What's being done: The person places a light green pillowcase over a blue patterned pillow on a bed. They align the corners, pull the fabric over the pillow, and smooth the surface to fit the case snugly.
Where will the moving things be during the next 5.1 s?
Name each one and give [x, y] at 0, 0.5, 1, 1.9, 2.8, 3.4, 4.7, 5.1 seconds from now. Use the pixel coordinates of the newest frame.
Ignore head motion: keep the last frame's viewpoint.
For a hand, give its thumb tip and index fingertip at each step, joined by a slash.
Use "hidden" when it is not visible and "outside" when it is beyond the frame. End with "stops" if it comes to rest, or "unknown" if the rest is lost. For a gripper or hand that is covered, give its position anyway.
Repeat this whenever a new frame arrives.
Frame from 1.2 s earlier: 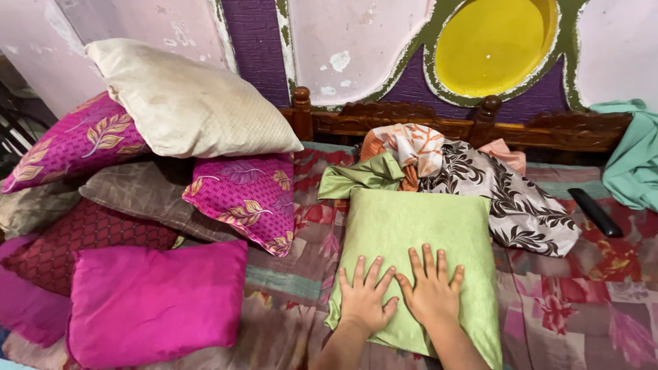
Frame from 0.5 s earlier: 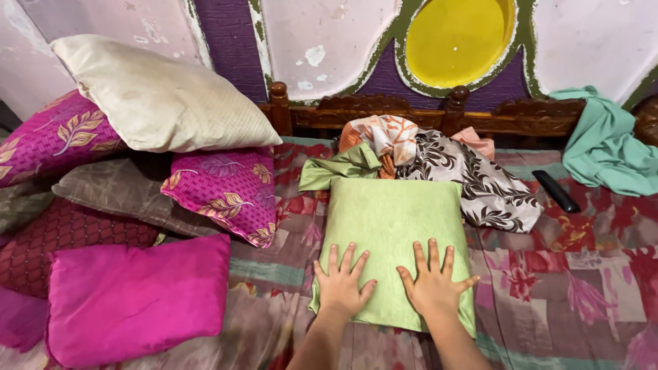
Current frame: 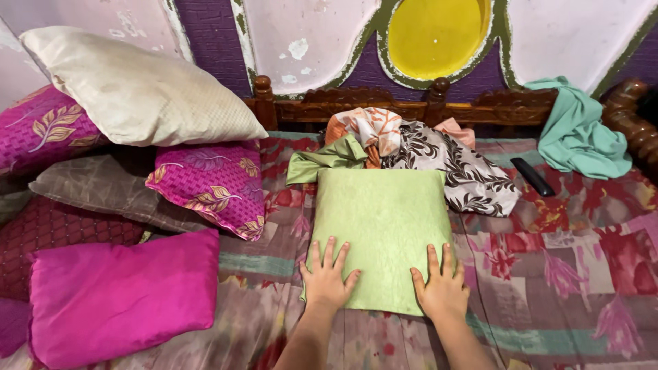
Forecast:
light green pillow: [381, 238] [381, 237] [401, 229] [419, 291] [436, 286] [435, 291] stops
left hand: [358, 272]/[345, 243] [349, 268]/[307, 251] [381, 261]/[356, 233] [377, 246]/[353, 225] [423, 258]/[413, 230] [423, 259]/[412, 231] [414, 253]/[399, 227] [397, 251]/[374, 227]
right hand: [413, 270]/[431, 245] [423, 297]/[446, 269] [427, 279]/[431, 247] [477, 238]/[499, 218] unknown

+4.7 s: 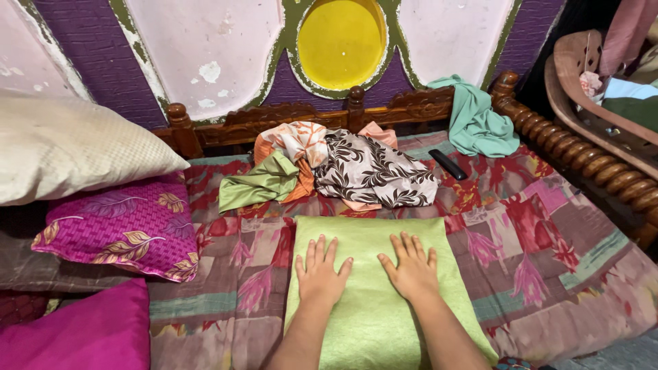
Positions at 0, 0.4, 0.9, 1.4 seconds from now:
light green pillow: [375, 295] [374, 295] [379, 296] [409, 280]
left hand: [350, 261]/[333, 238] [334, 262]/[309, 243] [308, 269]/[296, 283] [338, 243]/[336, 249]
right hand: [380, 255]/[394, 233] [415, 257]/[439, 240] [444, 263]/[441, 275] [482, 282]/[481, 266]

